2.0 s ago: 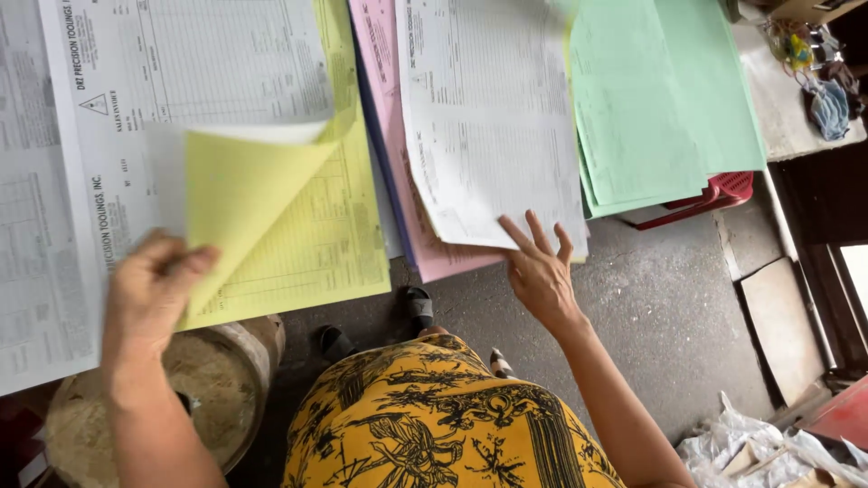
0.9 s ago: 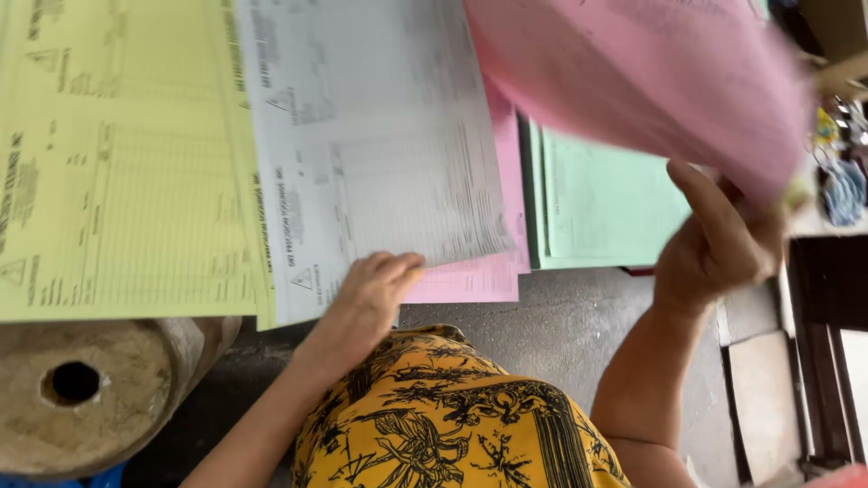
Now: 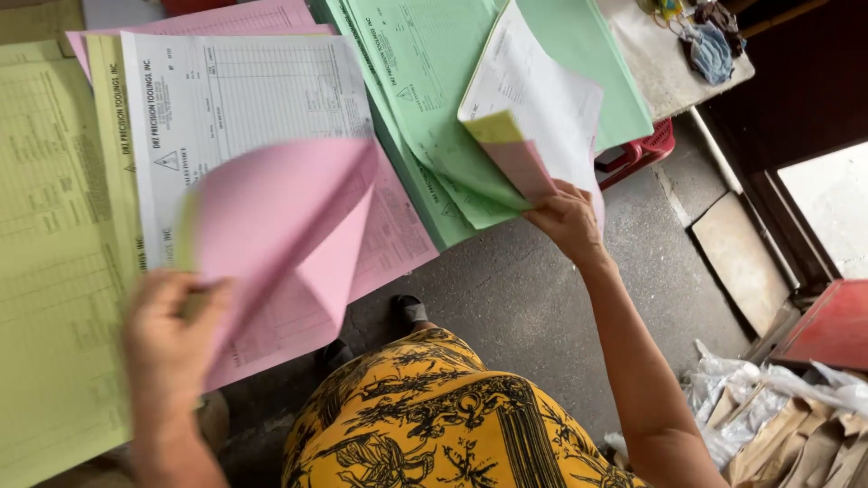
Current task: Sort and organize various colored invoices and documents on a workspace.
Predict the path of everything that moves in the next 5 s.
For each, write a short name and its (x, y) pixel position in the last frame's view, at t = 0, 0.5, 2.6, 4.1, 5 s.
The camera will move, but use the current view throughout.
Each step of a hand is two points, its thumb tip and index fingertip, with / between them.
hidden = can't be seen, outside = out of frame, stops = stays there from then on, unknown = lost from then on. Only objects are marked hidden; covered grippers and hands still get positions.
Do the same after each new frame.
set of colored invoice sheets: (532, 115) (557, 89) hidden (413, 141) (519, 128)
white, yellow and pink invoice set: (258, 203) (314, 149) hidden hidden hidden
white, yellow and pink invoice set: hidden hidden outside (137, 275) (365, 185)
left hand: (229, 288)/(212, 292) (408, 231)/(429, 208) outside (313, 354)/(316, 332) (481, 277)/(481, 272)
right hand: (525, 214)/(530, 203) (620, 64)/outside unknown

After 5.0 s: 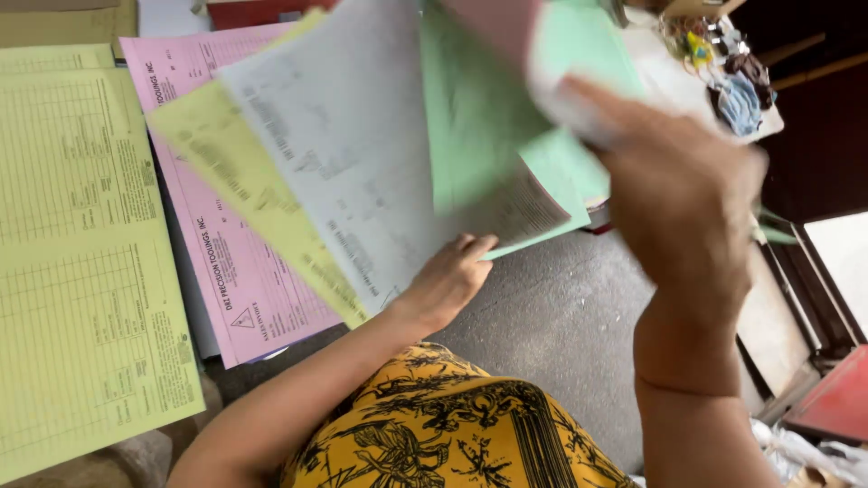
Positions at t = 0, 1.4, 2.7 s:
set of colored invoice sheets: (509, 88) (356, 119) (353, 60)
left hand: (480, 263)/(481, 259) (457, 172)/(457, 168) (224, 199)/(21, 216)
right hand: (572, 130)/(582, 132) (486, 149)/(507, 117) outside

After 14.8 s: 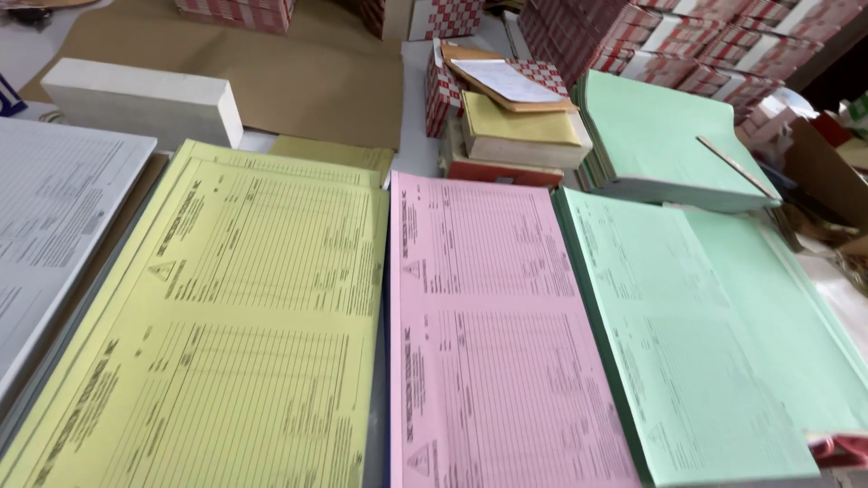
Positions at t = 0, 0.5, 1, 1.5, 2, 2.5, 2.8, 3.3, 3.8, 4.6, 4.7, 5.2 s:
set of colored invoice sheets: (47, 244) (47, 244) (47, 244) (47, 244) outside outside (25, 436) (199, 374) (220, 351) (502, 333) (509, 338) (491, 323)
white, yellow and pink invoice set: hidden hidden hidden hidden hidden outside outside outside outside (234, 426) (228, 405) (185, 380)

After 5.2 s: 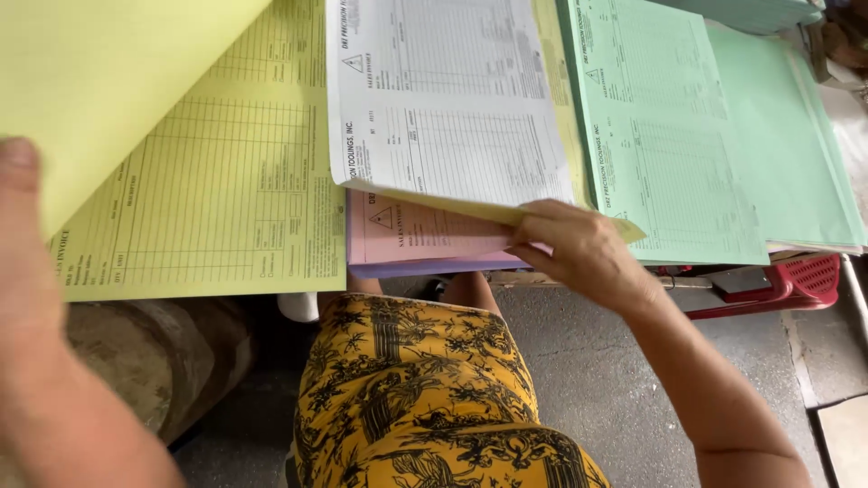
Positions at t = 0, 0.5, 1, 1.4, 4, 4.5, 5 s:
set of colored invoice sheets: (454, 102) (646, 68) (651, 159) (632, 135) hidden (642, 154) (647, 161)
white, yellow and pink invoice set: (108, 81) (384, 139) (405, 125) (436, 85) hidden hidden hidden
white and yellow invoice set: hidden hidden hidden hidden (3, 224) (115, 198) (70, 128)
left hand: (41, 169)/(52, 174) (445, 272)/(459, 244) (394, 243)/(386, 240) (401, 181)/(386, 123) (155, 333)/(181, 301) (161, 318)/(116, 318) (27, 325)/(28, 338)
right hand: (510, 246)/(517, 245) (780, 70)/(786, 48) (675, 273)/(666, 273) (663, 274)/(664, 268) unknown

